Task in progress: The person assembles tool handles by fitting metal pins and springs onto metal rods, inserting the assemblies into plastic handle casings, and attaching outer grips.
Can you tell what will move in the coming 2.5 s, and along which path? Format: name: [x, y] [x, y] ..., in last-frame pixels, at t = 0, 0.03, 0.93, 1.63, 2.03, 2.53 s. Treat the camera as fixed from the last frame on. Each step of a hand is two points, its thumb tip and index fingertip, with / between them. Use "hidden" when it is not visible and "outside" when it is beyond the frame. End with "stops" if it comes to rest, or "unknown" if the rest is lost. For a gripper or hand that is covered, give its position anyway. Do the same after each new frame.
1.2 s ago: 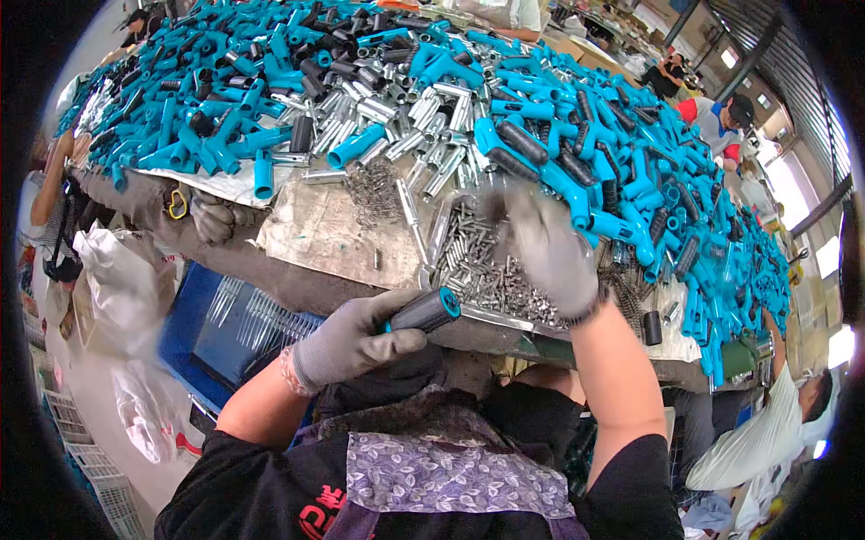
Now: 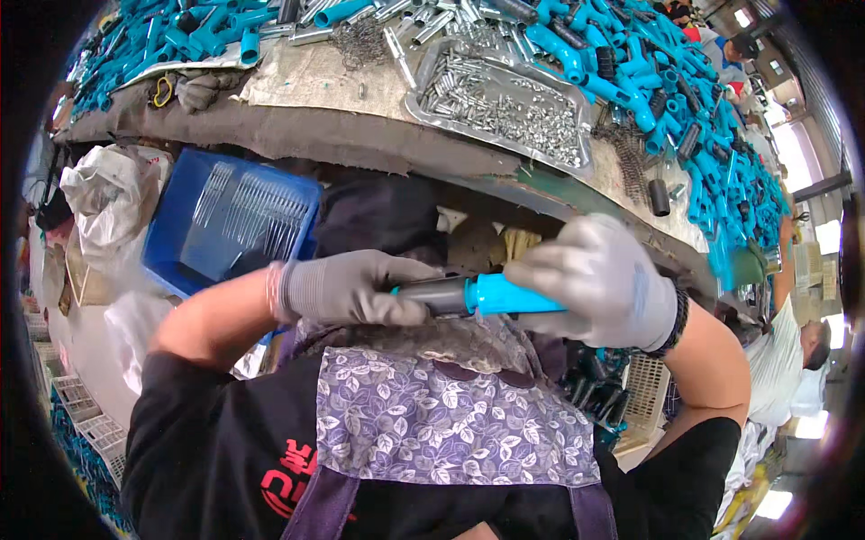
black cylindrical grip with teal ends: [435, 296] [439, 297] [461, 308] [460, 320] [534, 305] [591, 352]
teal pistol-shaped handle casing: [516, 294] [527, 295] [541, 308] [563, 330] [625, 311] [636, 403]
left hand: [425, 319]/[434, 318] [430, 321]/[441, 302] [456, 338]/[473, 295] [455, 336]/[461, 299] [516, 351]/[534, 311] [565, 337]/[603, 326]
right hand: [543, 323]/[522, 280] [541, 318]/[525, 278] [617, 287]/[603, 241] [622, 279]/[605, 235] [675, 256]/[651, 232] [655, 423]/[636, 415]

